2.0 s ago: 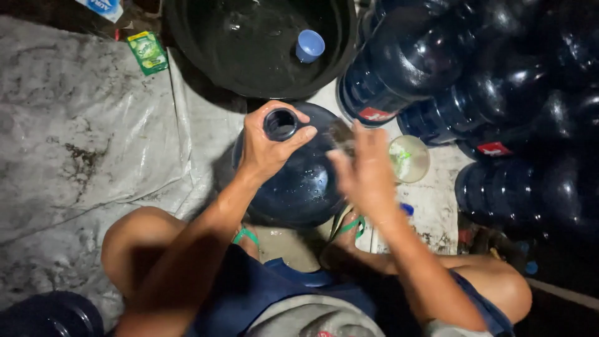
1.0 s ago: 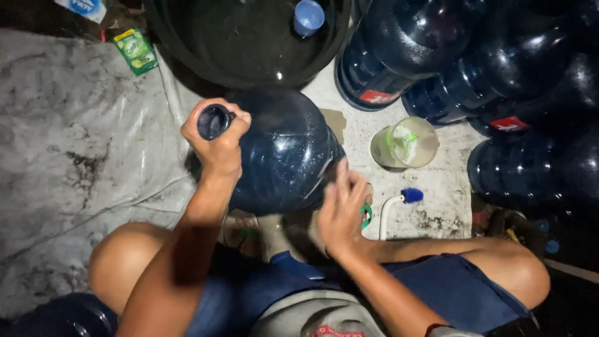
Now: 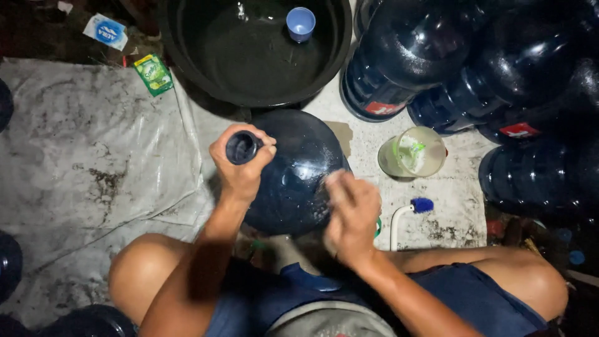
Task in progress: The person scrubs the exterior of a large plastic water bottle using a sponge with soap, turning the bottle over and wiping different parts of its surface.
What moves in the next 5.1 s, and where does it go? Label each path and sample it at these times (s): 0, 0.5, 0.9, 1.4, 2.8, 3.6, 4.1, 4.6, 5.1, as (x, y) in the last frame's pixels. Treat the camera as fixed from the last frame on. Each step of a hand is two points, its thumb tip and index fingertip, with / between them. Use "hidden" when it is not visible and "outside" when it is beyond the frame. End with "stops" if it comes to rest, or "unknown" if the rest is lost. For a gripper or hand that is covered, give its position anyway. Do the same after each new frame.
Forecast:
large dark blue water bottle: (288, 173) (289, 175) (293, 173) (301, 162) (291, 165) (283, 168) (284, 173) (286, 172) (292, 179)
dark scouring sponge: (327, 187) (306, 155) (304, 160) (312, 162) (318, 189) (326, 189) (338, 154) (303, 188) (328, 164)
left hand: (278, 146)/(265, 139) (289, 148)/(276, 145) (288, 146)/(276, 146) (298, 143)/(281, 145) (261, 134)/(247, 129) (260, 139)/(247, 133) (265, 147)/(252, 141) (268, 147)/(259, 140) (295, 160)/(285, 149)
right hand: (340, 199)/(325, 178) (314, 187)/(304, 147) (301, 171)/(304, 143) (310, 182)/(311, 152) (317, 210)/(318, 180) (329, 208)/(333, 187) (341, 169)/(343, 143) (326, 224)/(302, 180) (334, 190)/(328, 153)

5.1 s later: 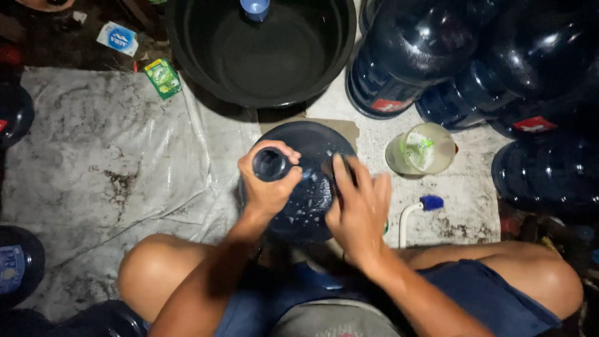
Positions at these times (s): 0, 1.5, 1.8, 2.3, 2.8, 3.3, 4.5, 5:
large dark blue water bottle: (299, 184) (311, 179) (306, 176) (303, 170) (298, 168) (290, 172) (288, 181) (289, 185)
dark scouring sponge: (335, 168) (301, 195) (331, 191) (350, 167) (333, 196) (342, 165) (326, 202) (332, 164)
left hand: (302, 165)/(291, 155) (286, 183)/(284, 140) (300, 160)/(290, 150) (295, 143)/(277, 140) (269, 142)/(253, 136) (268, 139)/(250, 135) (279, 153)/(267, 149) (289, 158)/(278, 152)
right hand: (342, 195)/(335, 158) (305, 240)/(298, 186) (327, 225)/(334, 184) (352, 188)/(351, 156) (338, 209)/(337, 194) (342, 183)/(344, 157) (342, 219)/(327, 197) (336, 177)/(330, 151)

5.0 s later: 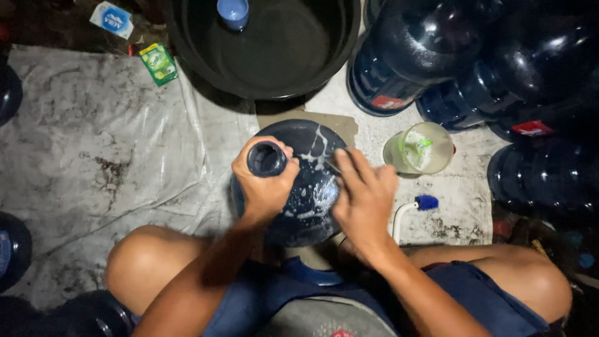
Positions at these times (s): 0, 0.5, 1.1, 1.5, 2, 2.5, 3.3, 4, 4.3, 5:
large dark blue water bottle: (294, 184) (300, 182) (297, 180) (294, 175) (288, 176) (281, 180) (281, 182) (283, 183) (288, 182) (291, 180)
dark scouring sponge: (338, 165) (310, 164) (341, 174) (351, 169) (312, 192) (332, 189) (334, 169) (328, 173) (317, 191) (306, 211)
left hand: (295, 156)/(285, 150) (300, 150)/(283, 147) (293, 149)/(280, 146) (273, 142)/(263, 135) (267, 144)/(257, 139) (259, 142)/(250, 139) (264, 144)/(250, 134) (271, 147)/(260, 136) stops
right hand: (342, 178)/(337, 151) (310, 180)/(306, 148) (348, 196)/(338, 165) (352, 186)/(358, 162) (324, 217)/(314, 186) (336, 210)/(331, 188) (341, 186)/(336, 158) (340, 193)/(327, 163) (342, 207)/(312, 186) (320, 238)/(297, 212)

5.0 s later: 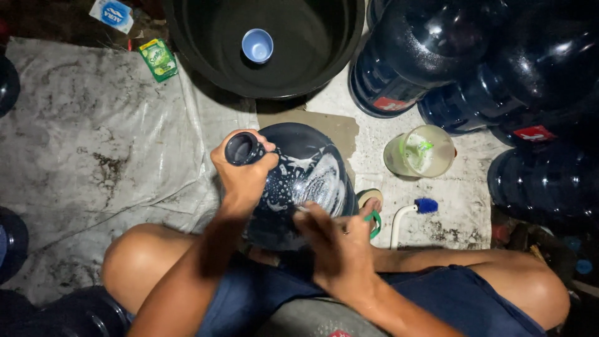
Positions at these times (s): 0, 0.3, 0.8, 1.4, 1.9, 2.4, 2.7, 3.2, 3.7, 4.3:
dark scouring sponge: (307, 217) (299, 214) (322, 225) (330, 163) (287, 172) (276, 165) (288, 180) (328, 160) (304, 217) (331, 170)
left hand: (275, 152)/(265, 142) (270, 154)/(259, 144) (264, 151)/(250, 141) (273, 147)/(260, 142) (280, 151)/(263, 128) (229, 152)/(265, 124) (282, 145)/(262, 134) (281, 157)/(271, 150) (253, 141)/(242, 136) (263, 146)/(251, 138)
right hand: (321, 244)/(298, 218) (342, 205)/(336, 175) (319, 228)/(335, 208) (333, 184)/(329, 150) (290, 188)/(293, 153) (279, 186)/(290, 147) (325, 193)/(283, 172) (336, 181)/(329, 152) (308, 237)/(301, 215) (338, 195)/(333, 163)

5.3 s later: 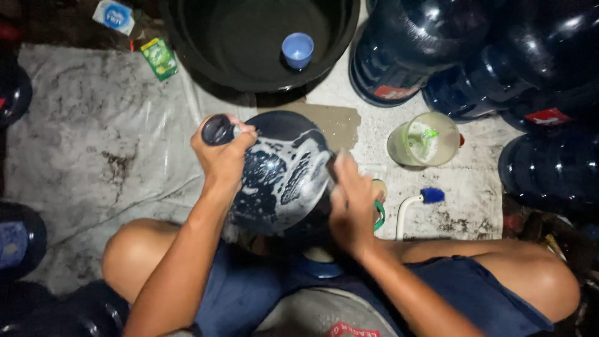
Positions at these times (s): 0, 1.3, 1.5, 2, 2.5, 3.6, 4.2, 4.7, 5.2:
large dark blue water bottle: (276, 174) (280, 193) (284, 188) (289, 193) (279, 183) (274, 187) (275, 187) (274, 185) (273, 181)
dark scouring sponge: (333, 168) (291, 170) (287, 190) (325, 171) (306, 210) (304, 205) (303, 178) (314, 214) (334, 186)
left hand: (257, 132)/(244, 124) (278, 159)/(276, 140) (284, 150)/(274, 144) (282, 155)/(273, 147) (250, 140)/(237, 131) (254, 149)/(243, 138) (258, 147)/(249, 137) (252, 141)/(240, 131) (247, 140)/(235, 130)
right hand: (337, 185)/(336, 157) (294, 192)/(301, 156) (281, 219)/(287, 182) (332, 193)/(331, 156) (308, 233)/(304, 208) (303, 230)/(300, 198) (313, 203)/(310, 171) (312, 228)/(317, 204) (327, 208)/(341, 182)

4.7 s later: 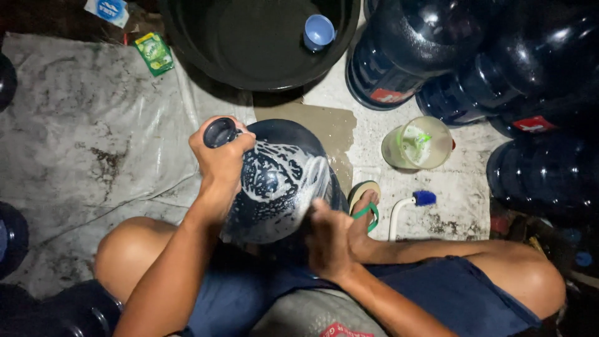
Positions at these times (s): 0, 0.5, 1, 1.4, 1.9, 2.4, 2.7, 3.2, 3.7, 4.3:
large dark blue water bottle: (275, 183) (274, 180) (279, 180) (289, 181) (291, 177) (286, 179) (287, 180) (290, 186) (293, 185) (286, 177)
dark scouring sponge: (313, 213) (333, 186) (308, 180) (310, 188) (318, 218) (351, 176) (315, 200) (327, 163) (312, 154) (313, 205)
left hand: (254, 139)/(243, 128) (249, 138)/(238, 128) (255, 138)/(245, 127) (274, 155)/(265, 144) (270, 143)/(255, 132) (271, 147)/(258, 136) (273, 146)/(262, 139) (286, 149)/(276, 146) (294, 155)/(275, 114) (265, 139)/(256, 139)
right hand: (310, 227)/(317, 203) (326, 207)/(340, 182) (313, 210)/(313, 178) (326, 211)/(312, 186) (324, 231)/(326, 207) (348, 198)/(353, 172) (320, 209)/(319, 190) (330, 183)/(322, 152) (310, 172)/(315, 140) (337, 234)/(323, 189)

